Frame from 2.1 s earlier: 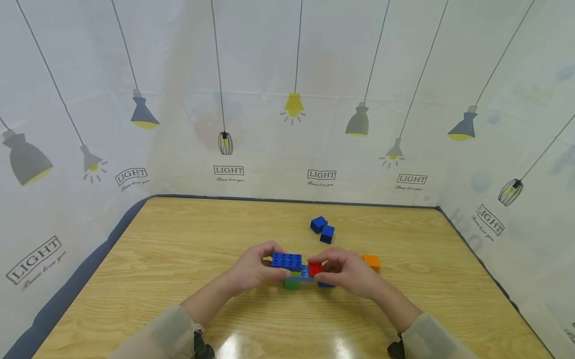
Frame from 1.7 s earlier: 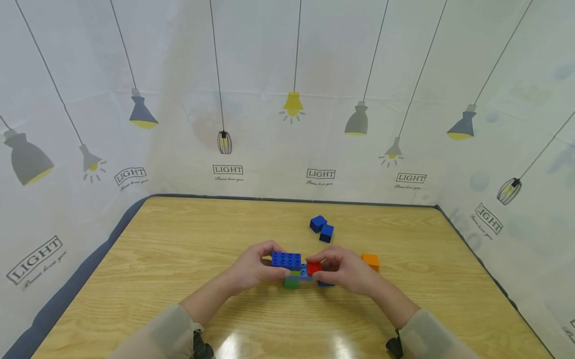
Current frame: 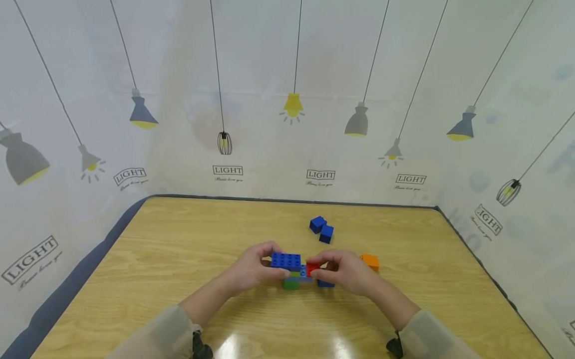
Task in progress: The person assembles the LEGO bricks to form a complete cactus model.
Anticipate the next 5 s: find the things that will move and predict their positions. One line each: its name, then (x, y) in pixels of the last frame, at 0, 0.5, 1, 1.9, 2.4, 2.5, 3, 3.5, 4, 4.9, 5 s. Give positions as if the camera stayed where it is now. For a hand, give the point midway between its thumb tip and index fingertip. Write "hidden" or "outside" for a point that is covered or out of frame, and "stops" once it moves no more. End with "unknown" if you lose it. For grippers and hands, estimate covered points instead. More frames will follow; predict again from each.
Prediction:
orange square LEGO brick: (370, 262) (370, 262) (370, 262) (366, 262) (333, 242) (325, 241) (298, 242) (283, 250) (278, 255) stops
right hand: (309, 265) (330, 252) (362, 245) (359, 255) (333, 236) (325, 235) (300, 238) (288, 243) (282, 247) stops

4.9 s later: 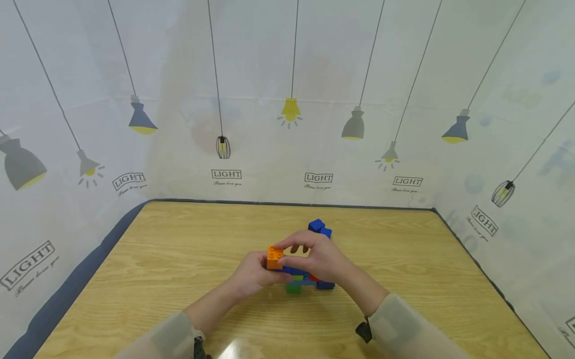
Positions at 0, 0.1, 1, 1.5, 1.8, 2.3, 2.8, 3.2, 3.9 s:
left hand: (294, 266) (293, 265) (294, 264) (294, 265) (293, 264) (288, 257) (282, 251) stops
right hand: (279, 251) (278, 251) (281, 251) (292, 250) (300, 258) (301, 260) (301, 260) (301, 260) (315, 258)

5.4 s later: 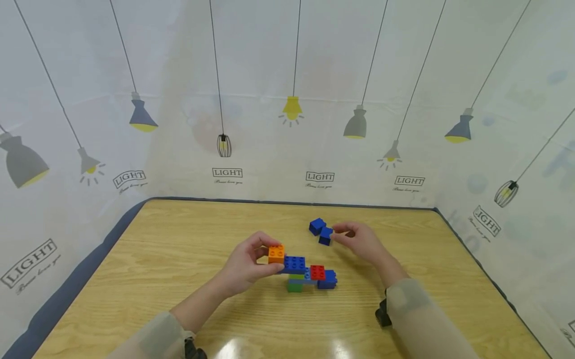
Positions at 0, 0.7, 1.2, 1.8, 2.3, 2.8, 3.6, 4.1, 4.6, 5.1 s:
blue square LEGO brick: (326, 236) (326, 236) (329, 237) (334, 234) (334, 237) (330, 242) (309, 252) (300, 254) stops
right hand: (330, 230) (325, 228) (328, 232) (332, 231) (331, 236) (328, 239) (310, 249) (301, 252) stops

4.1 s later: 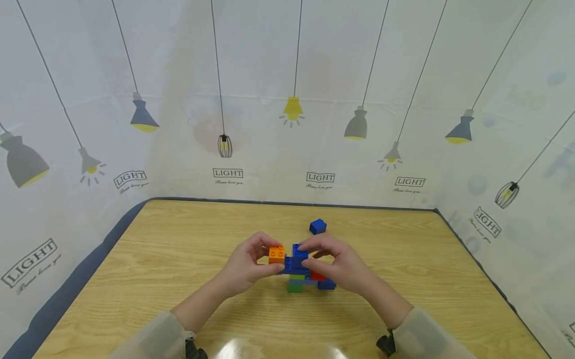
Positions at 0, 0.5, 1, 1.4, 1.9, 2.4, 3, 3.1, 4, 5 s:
blue square LEGO brick: (327, 284) (327, 284) (327, 284) (327, 284) (327, 284) (327, 284) (327, 284) (327, 284) (327, 284) (339, 272)
right hand: (301, 252) (301, 251) (299, 249) (299, 249) (299, 249) (298, 249) (322, 244) (328, 244) (330, 271) (338, 267)

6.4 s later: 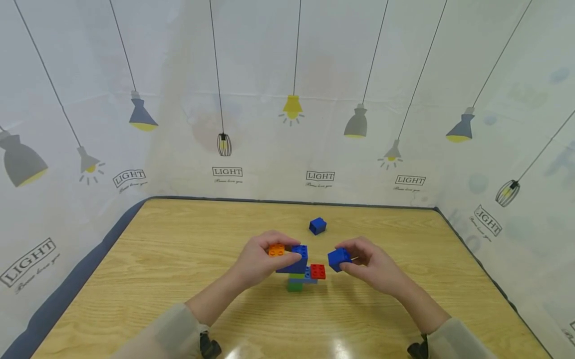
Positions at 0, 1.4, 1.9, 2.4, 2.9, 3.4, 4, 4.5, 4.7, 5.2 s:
blue square LEGO brick: (339, 260) (328, 265) stops
blue square LEGO brick: (317, 225) (317, 225) (317, 225) (317, 225) (317, 225) (317, 225) (317, 225) (317, 226) (322, 229) (333, 228)
right hand: (337, 253) (323, 258) (321, 259) (321, 260) (322, 258) (336, 237) (324, 222) (317, 222) (320, 225) (330, 223)

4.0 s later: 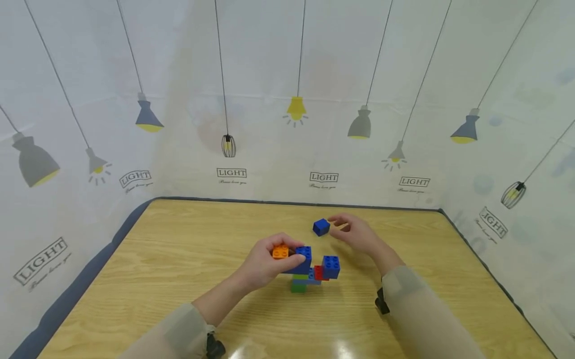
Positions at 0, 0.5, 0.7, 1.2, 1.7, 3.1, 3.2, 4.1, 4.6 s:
blue square LEGO brick: (321, 227) (321, 227) (325, 230) (337, 229) (336, 229) (308, 245) stops
right hand: (328, 223) (320, 223) (323, 226) (334, 224) (332, 225) (306, 241) stops

